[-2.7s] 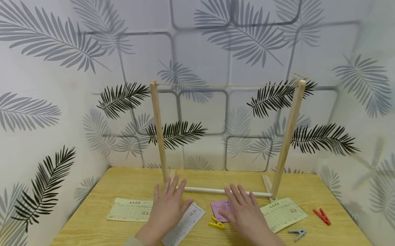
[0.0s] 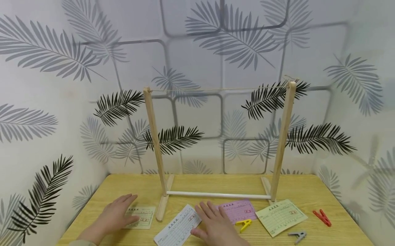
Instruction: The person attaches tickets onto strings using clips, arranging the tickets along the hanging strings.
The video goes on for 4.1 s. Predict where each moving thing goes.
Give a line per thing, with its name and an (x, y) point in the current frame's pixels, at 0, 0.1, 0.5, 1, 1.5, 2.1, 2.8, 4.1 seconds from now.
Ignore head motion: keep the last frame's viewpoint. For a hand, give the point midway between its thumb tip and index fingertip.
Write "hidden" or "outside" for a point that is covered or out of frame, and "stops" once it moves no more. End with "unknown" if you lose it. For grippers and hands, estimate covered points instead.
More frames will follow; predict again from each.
pale yellow paper ticket: (135, 217) (135, 217) (135, 217) (137, 215) (136, 214) (132, 217) (134, 207) (166, 187)
left hand: (145, 200) (143, 201) (142, 203) (142, 203) (142, 203) (137, 203) (139, 194) (169, 179)
right hand: (195, 210) (194, 211) (193, 212) (193, 214) (197, 211) (207, 207) (221, 208) (217, 232)

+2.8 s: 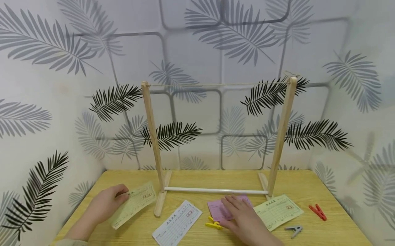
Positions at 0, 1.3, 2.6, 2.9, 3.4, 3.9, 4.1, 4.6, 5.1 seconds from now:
pale yellow paper ticket: (134, 205) (173, 185) (175, 180) (172, 178) (172, 177) (171, 176) (170, 176) (169, 173) (167, 168)
yellow plastic clip: (214, 223) (213, 226) (210, 224) (210, 224) (207, 222) (205, 213) (206, 209) (209, 194) (212, 161)
left hand: (137, 190) (168, 175) (170, 170) (168, 168) (168, 169) (167, 168) (166, 167) (164, 165) (162, 161)
right hand: (219, 203) (215, 227) (210, 214) (212, 214) (209, 213) (206, 205) (208, 201) (212, 187) (214, 155)

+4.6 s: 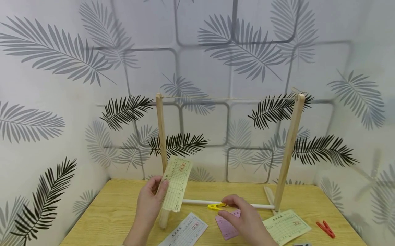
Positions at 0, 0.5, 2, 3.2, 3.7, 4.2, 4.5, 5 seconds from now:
pale yellow paper ticket: (176, 184) (174, 178) (179, 144) (179, 130) stops
yellow plastic clip: (216, 206) (220, 174) (190, 93) (179, 90) (177, 91) (177, 94) (178, 98) (178, 100)
left hand: (171, 176) (170, 172) (174, 143) (174, 130) stops
right hand: (219, 199) (222, 167) (193, 91) (178, 87) (177, 87) (176, 90) (176, 92) (177, 94)

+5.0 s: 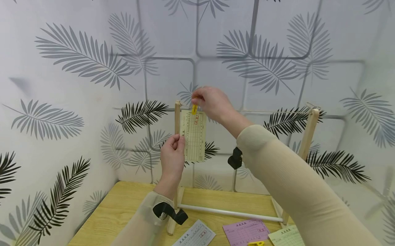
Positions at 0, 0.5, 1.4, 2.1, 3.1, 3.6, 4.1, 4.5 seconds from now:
left hand: (187, 135) (187, 136) (184, 152) (178, 160) (185, 184) (191, 197) (195, 208) (194, 213)
right hand: (193, 102) (193, 102) (199, 104) (204, 117) (230, 170) (241, 188) (250, 200) (254, 210)

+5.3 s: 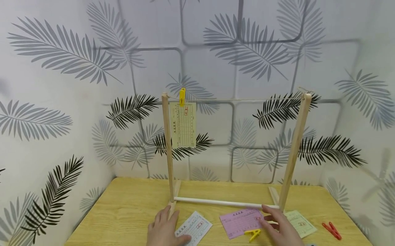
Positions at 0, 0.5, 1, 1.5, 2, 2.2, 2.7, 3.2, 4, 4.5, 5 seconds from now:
yellow plastic clip: (253, 234) (253, 234) (253, 234) (253, 234) (253, 234) (253, 235) (253, 238) (253, 240) (253, 241) stops
left hand: (187, 217) (186, 220) (185, 220) (186, 221) (185, 223) (184, 223) (186, 224) (188, 226) (189, 217) (186, 217) (185, 213)
right hand: (256, 206) (254, 210) (252, 218) (251, 220) (252, 223) (252, 224) (252, 223) (252, 221) (251, 223) (252, 226) (250, 229)

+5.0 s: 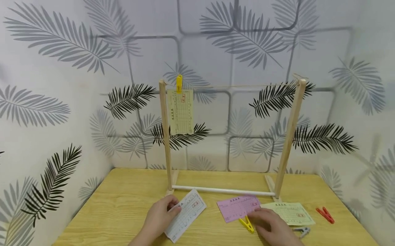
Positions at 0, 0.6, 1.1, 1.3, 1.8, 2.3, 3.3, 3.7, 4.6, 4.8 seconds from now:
white paper ticket: (185, 215) (186, 211) (186, 210) (186, 210) (187, 209) (187, 209) (186, 204) (184, 199) (195, 176) (196, 171)
yellow plastic clip: (247, 224) (247, 226) (246, 228) (248, 229) (248, 227) (247, 226) (249, 211) (246, 197) (242, 141) (240, 134)
left hand: (183, 200) (183, 197) (183, 196) (183, 196) (183, 196) (184, 196) (181, 191) (180, 187) (188, 166) (189, 162)
right hand: (246, 214) (245, 217) (245, 217) (246, 217) (245, 215) (246, 217) (247, 199) (244, 186) (242, 136) (241, 128)

